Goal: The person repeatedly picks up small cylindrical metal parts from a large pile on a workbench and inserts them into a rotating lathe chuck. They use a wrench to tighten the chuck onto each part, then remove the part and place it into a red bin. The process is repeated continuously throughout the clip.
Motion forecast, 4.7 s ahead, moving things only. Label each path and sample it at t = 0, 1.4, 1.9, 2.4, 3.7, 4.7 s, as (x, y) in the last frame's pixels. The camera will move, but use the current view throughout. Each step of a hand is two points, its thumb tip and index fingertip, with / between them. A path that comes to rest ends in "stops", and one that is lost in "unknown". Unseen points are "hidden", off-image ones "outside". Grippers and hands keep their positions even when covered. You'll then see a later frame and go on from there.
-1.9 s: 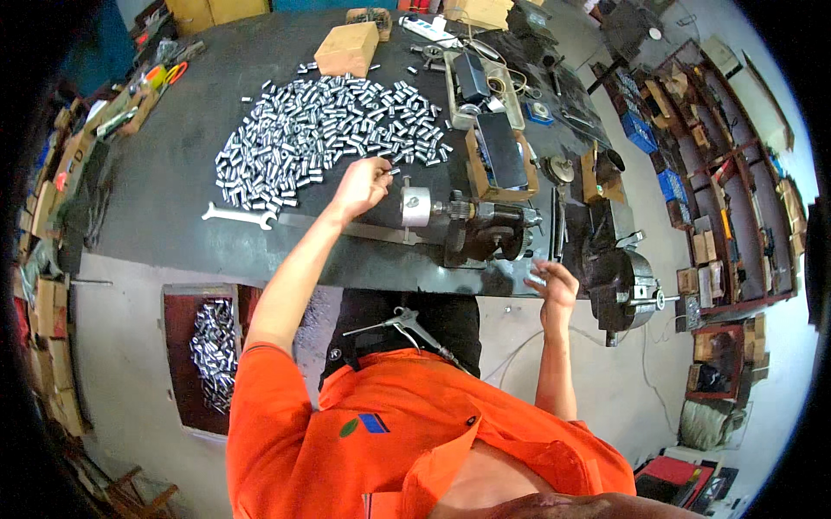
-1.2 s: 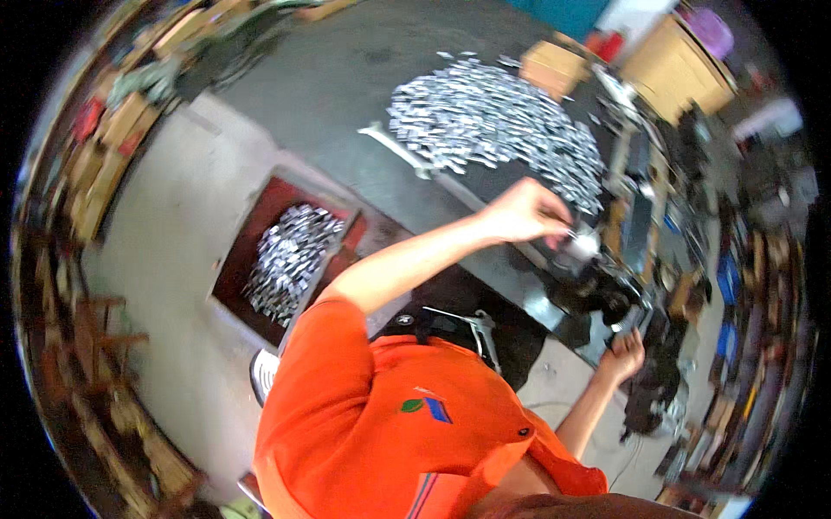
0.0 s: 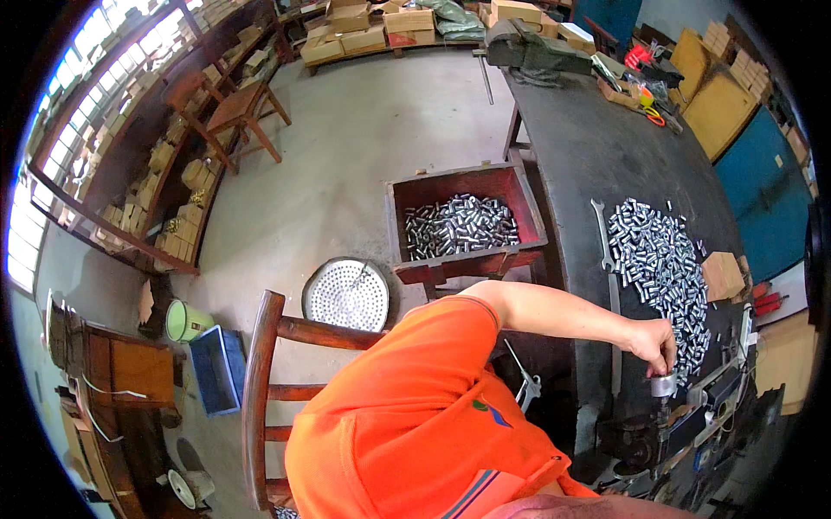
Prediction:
right hand: (659, 506)/(666, 495) (673, 490)/(676, 482) (665, 494)/(669, 484) (672, 486)/(672, 476) (670, 487)/(669, 476) (673, 478)/(675, 472)

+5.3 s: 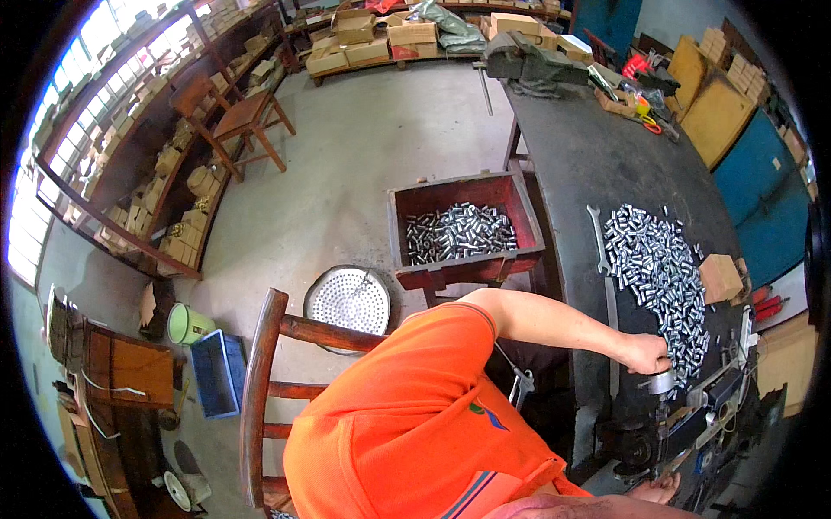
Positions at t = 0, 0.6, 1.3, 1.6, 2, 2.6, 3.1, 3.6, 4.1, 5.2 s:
small cylindrical metal part: hidden hidden hidden hidden hidden hidden hidden (661, 335) (657, 369) (652, 373)
silver lathe chuck: (661, 381) (661, 381) (661, 381) (661, 381) (661, 381) (661, 381) (661, 381) (661, 381) (661, 381) (646, 390)
left hand: (667, 363)/(648, 371) (669, 361)/(647, 370) (666, 359)/(645, 366) (664, 353)/(643, 359) (516, 249)/(502, 256) (435, 231)/(434, 224) (650, 322)/(654, 319) (655, 331)/(657, 327) (658, 362)/(658, 364) (651, 369)/(656, 370)
right hand: (674, 483)/(680, 475) (630, 501)/(634, 494) (636, 512)/(640, 502) (630, 495)/(634, 485) (629, 490)/(634, 479) (622, 492)/(626, 482) (615, 493)/(621, 487) (615, 500)/(617, 493) (615, 501)/(619, 493) (660, 484)/(663, 476)

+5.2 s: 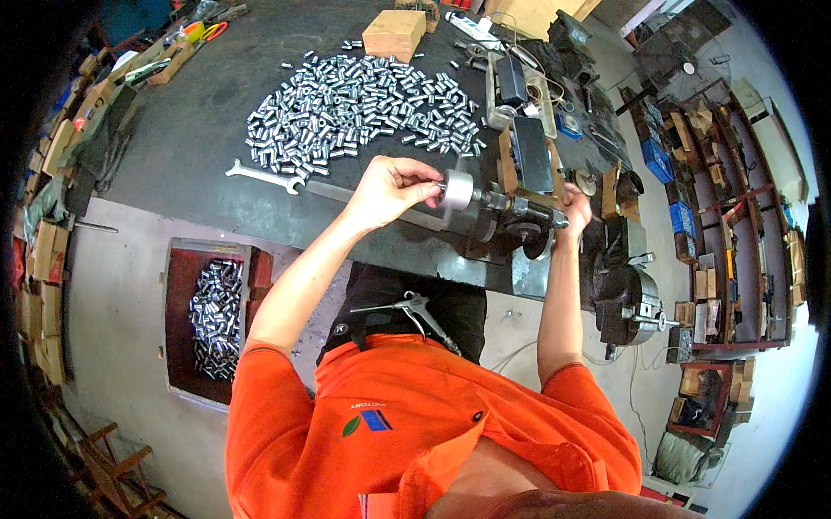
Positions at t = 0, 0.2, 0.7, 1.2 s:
right hand: (574, 193)/(566, 187) (561, 227)/(554, 221) (610, 217)/(602, 211) (579, 248)/(570, 242)

